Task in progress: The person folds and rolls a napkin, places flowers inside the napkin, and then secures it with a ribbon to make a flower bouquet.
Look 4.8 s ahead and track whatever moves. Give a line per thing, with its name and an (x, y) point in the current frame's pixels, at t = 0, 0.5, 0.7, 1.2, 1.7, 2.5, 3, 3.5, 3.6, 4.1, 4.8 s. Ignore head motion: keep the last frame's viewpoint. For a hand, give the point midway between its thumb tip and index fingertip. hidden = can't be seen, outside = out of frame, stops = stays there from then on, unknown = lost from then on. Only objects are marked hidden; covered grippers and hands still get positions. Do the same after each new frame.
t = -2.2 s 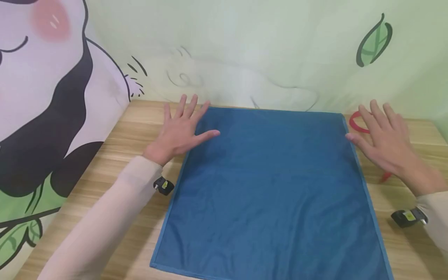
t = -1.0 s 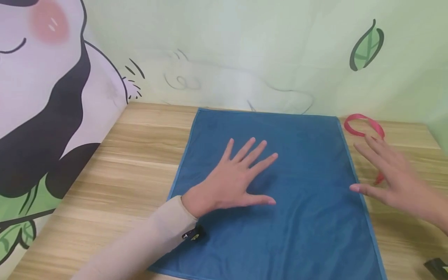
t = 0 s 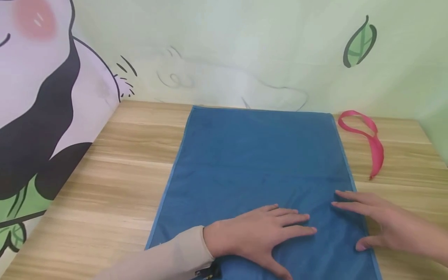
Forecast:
blue satin napkin: (262, 189) (262, 189) (262, 189) (261, 188) (261, 188) (260, 187) (260, 187) (260, 187) (260, 187) (258, 185) (253, 180)
left hand: (295, 243) (285, 261) (281, 266) (274, 265) (274, 246) (277, 243) (272, 240) (272, 239) (272, 239) (262, 237) (237, 209)
right hand: (331, 220) (338, 241) (340, 243) (338, 241) (333, 233) (334, 250) (327, 216) (325, 209) (327, 207) (330, 189) (303, 148)

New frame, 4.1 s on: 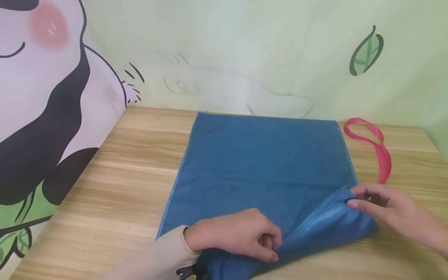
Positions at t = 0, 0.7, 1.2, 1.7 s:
blue satin napkin: (265, 192) (259, 187) (253, 184) (246, 178)
left hand: (268, 246) (243, 216) (232, 194) (219, 178)
right hand: (338, 197) (310, 155) (289, 134) (273, 118)

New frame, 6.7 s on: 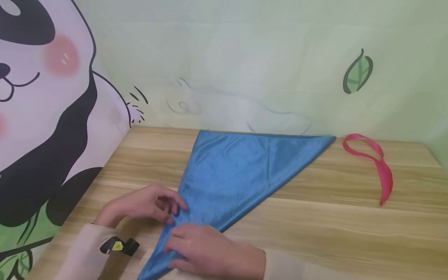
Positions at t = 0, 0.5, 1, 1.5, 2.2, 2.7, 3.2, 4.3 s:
left hand: (180, 210) (173, 216) (170, 220) (170, 220) (171, 224) (181, 231) stops
right hand: (170, 249) (165, 263) (161, 266) (151, 273) (168, 247) (188, 232) (191, 232) (197, 236)

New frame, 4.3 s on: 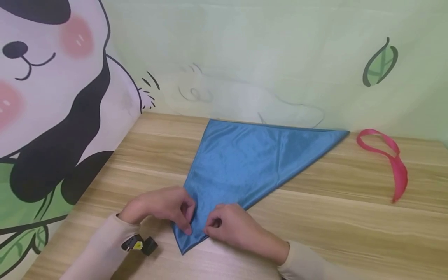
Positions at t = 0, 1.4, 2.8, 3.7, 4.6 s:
left hand: (189, 221) (182, 227) (195, 210) (203, 205) (206, 202)
right hand: (205, 224) (205, 222) (204, 219) (209, 214) (218, 215)

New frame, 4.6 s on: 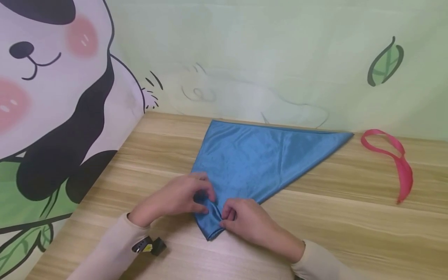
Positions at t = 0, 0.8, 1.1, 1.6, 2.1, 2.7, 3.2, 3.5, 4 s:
left hand: (209, 202) (197, 209) (198, 205) (203, 194) (212, 189) (221, 189) (224, 189) (219, 189) (210, 197)
right hand: (221, 215) (218, 218) (211, 227) (215, 213) (220, 208) (227, 204) (230, 203) (228, 207) (221, 215)

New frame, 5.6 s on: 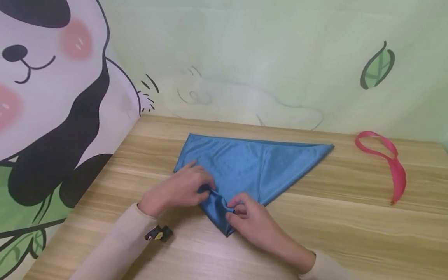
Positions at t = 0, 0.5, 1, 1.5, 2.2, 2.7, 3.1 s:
left hand: (210, 187) (217, 188) (218, 192) (212, 205) (214, 206) (220, 195) (217, 191)
right hand: (225, 204) (231, 211) (234, 213) (233, 218) (229, 221) (228, 210) (233, 205)

